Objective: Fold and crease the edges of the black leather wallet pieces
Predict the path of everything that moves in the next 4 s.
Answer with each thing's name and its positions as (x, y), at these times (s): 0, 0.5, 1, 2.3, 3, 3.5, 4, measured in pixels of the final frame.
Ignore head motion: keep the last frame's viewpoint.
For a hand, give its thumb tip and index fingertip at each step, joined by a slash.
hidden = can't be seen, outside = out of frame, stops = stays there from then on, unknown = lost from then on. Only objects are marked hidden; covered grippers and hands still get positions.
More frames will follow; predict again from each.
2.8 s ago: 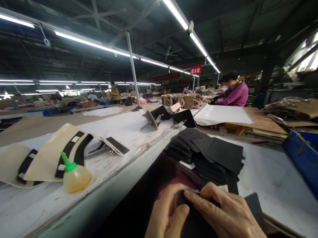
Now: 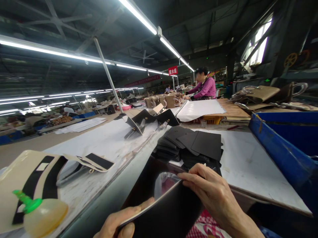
black leather panel with cream backing: (166, 215) (165, 216) (173, 211) (183, 201) (188, 205) (190, 204) (192, 204)
right hand: (187, 177)/(178, 177) (189, 180)/(182, 183) (187, 184)/(176, 191) (198, 168)/(205, 179) (195, 173)/(202, 187) (195, 177)/(200, 188) (196, 178)/(202, 192)

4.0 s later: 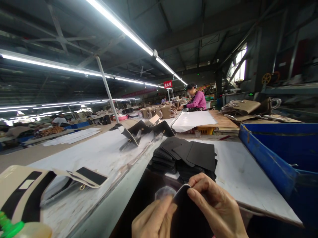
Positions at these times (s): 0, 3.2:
left hand: (170, 202)/(176, 193) (121, 175)/(123, 173)
right hand: (188, 187)/(194, 202) (230, 148)/(229, 148)

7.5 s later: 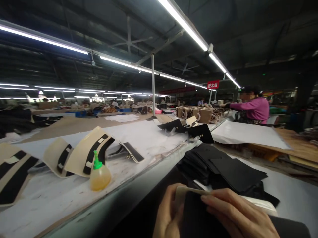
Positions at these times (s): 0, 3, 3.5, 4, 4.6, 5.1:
black and cream leather flap with gold clasp: (181, 197) (198, 206) (193, 203) (194, 200) (206, 195) (215, 192)
black leather lining sheet: (204, 218) (209, 234) (204, 232) (207, 229) outside (211, 213)
right hand: (213, 204)/(201, 198) (213, 199)/(210, 198) (213, 199)/(204, 192) (214, 197)/(207, 199) (208, 198)/(202, 207) (239, 205)/(239, 204)

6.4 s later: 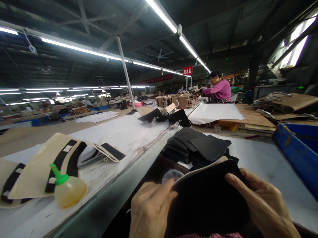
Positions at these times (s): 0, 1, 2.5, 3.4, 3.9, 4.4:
black and cream leather flap with gold clasp: (199, 171) (212, 173) (221, 184) (237, 200) (216, 196) (199, 194)
black leather lining sheet: (206, 200) (217, 203) (235, 206) (251, 215) hidden hidden
left hand: (169, 190)/(175, 179) (190, 186)/(201, 184) unknown
right hand: (224, 175)/(223, 172) (228, 180)/(227, 181) (238, 177)/(243, 191) (243, 184)/(275, 214) (215, 210)/(207, 190) (218, 174)/(224, 180)

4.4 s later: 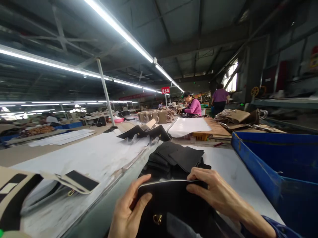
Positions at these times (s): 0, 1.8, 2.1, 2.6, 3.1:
black and cream leather flap with gold clasp: (171, 208) (158, 190) (157, 190) (165, 194) (165, 209)
right hand: (187, 185)/(192, 189) (180, 168)/(182, 178) (169, 169)/(175, 164) (184, 159)/(184, 175) (171, 184)/(176, 191)

